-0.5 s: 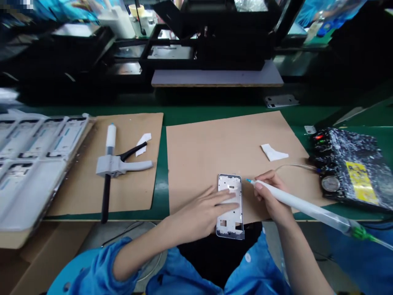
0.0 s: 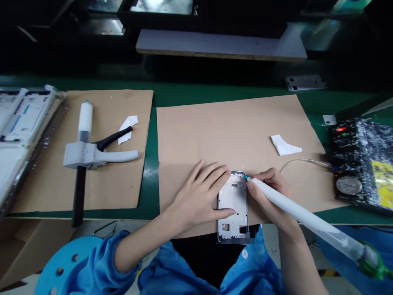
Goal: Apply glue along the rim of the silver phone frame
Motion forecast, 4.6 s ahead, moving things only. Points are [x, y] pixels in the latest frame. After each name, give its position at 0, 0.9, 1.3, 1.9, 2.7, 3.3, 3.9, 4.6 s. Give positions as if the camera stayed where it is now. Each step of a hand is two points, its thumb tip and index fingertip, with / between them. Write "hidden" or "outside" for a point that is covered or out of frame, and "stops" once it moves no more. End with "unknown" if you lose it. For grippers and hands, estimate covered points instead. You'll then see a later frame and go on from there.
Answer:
silver phone frame: [233, 207] [230, 206] [230, 205] [230, 204] [230, 203] [232, 187] stops
white glue syringe with blue tip and hose: [307, 218] [305, 216] [305, 215] [308, 215] [312, 210] [316, 251] stops
left hand: [236, 214]/[230, 172] [237, 213]/[231, 172] [237, 212]/[231, 172] [237, 212]/[231, 172] [237, 211]/[231, 172] [235, 205]/[230, 169] stops
right hand: [246, 182]/[254, 184] [243, 180]/[253, 182] [244, 181]/[254, 183] [245, 180]/[256, 183] [256, 180]/[265, 185] [252, 220]/[261, 224] [252, 219]/[261, 227] [255, 221]/[264, 228]

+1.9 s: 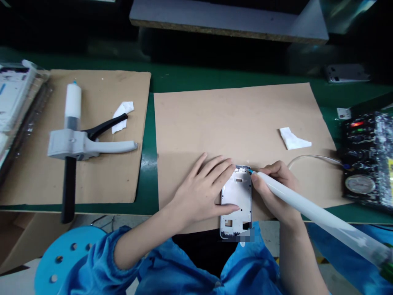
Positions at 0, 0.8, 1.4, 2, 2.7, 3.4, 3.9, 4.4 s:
silver phone frame: [236, 202] [236, 201] [238, 184] stops
white glue syringe with blue tip and hose: [319, 216] [325, 211] [327, 254] [325, 255] [325, 254] [325, 250] [323, 247] [321, 246]
left hand: [240, 209]/[235, 167] [240, 207]/[235, 166] [238, 202]/[234, 163] stops
right hand: [250, 176]/[261, 179] [263, 177]/[272, 181] [257, 217]/[266, 223] [257, 217]/[266, 225] [260, 218]/[269, 226] [260, 220]/[269, 228] [257, 219]/[264, 226] [255, 216]/[263, 223]

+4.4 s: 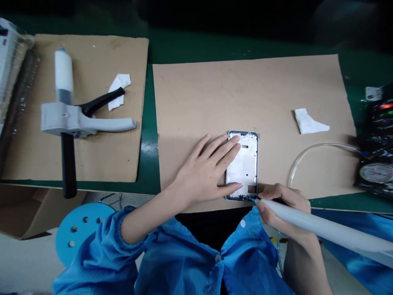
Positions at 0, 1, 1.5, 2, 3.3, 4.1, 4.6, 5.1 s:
silver phone frame: [242, 166] [309, 35] stops
silver phone frame: outside outside outside outside [230, 169] [228, 167] [227, 167] [223, 162]
white glue syringe with blue tip and hose: [327, 230] hidden hidden [282, 199] [358, 202] [355, 202] [366, 205] [331, 165]
grey manual glue gun: [63, 119] [46, 136] [50, 121] stops
left hand: [241, 185]/[240, 147] [70, 89]/[49, 67] outside outside [218, 183]/[223, 157] [212, 184]/[213, 151] [213, 184]/[210, 152] [209, 180]/[209, 152]

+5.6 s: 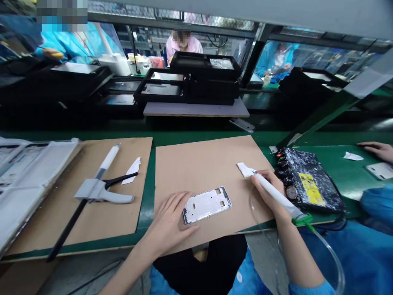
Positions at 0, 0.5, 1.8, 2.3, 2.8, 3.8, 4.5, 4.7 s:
folded white wipe: [245, 170] [245, 170] [223, 185] [219, 190] [218, 191] [218, 186] [219, 185] [222, 184]
left hand: [195, 222]/[193, 194] [234, 170]/[234, 171] [221, 198]/[223, 198] [224, 202]/[226, 200] [221, 201]/[226, 200] [222, 199]/[227, 195] [224, 199]/[226, 196] [224, 200]/[224, 198]

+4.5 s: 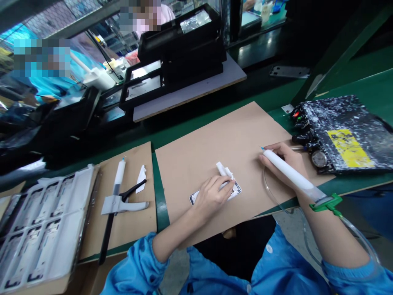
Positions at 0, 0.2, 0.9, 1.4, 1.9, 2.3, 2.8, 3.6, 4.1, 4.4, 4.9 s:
silver phone frame: [216, 193] [216, 193] [216, 193] [220, 192] [225, 194] stops
white glue syringe with blue tip and hose: [293, 175] [293, 175] [290, 175] [306, 188] [289, 189] [290, 189] stops
folded white wipe: [224, 172] [227, 170] [220, 163] [216, 167] stops
left hand: [230, 187]/[233, 183] [232, 187]/[233, 185] [216, 171]/[219, 168] [227, 205]/[212, 180] [226, 204]/[215, 184] stops
right hand: [260, 157]/[265, 153] [259, 156]/[265, 153] [259, 156]/[264, 152] [249, 173]/[253, 170] [241, 185]/[246, 186] stops

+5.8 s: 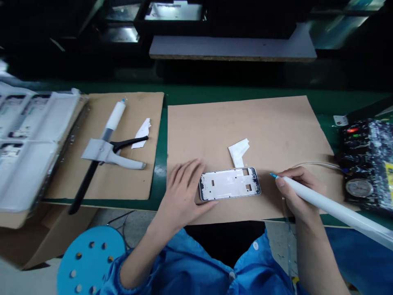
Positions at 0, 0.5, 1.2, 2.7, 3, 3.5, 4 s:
silver phone frame: [229, 184] [235, 189] stops
white glue syringe with blue tip and hose: [333, 208] [274, 216] [265, 217] stops
left hand: [217, 199]/[210, 166] [219, 205]/[213, 175] stops
right hand: [273, 179]/[278, 181] [217, 195]/[222, 194] [213, 195]/[217, 191] stops

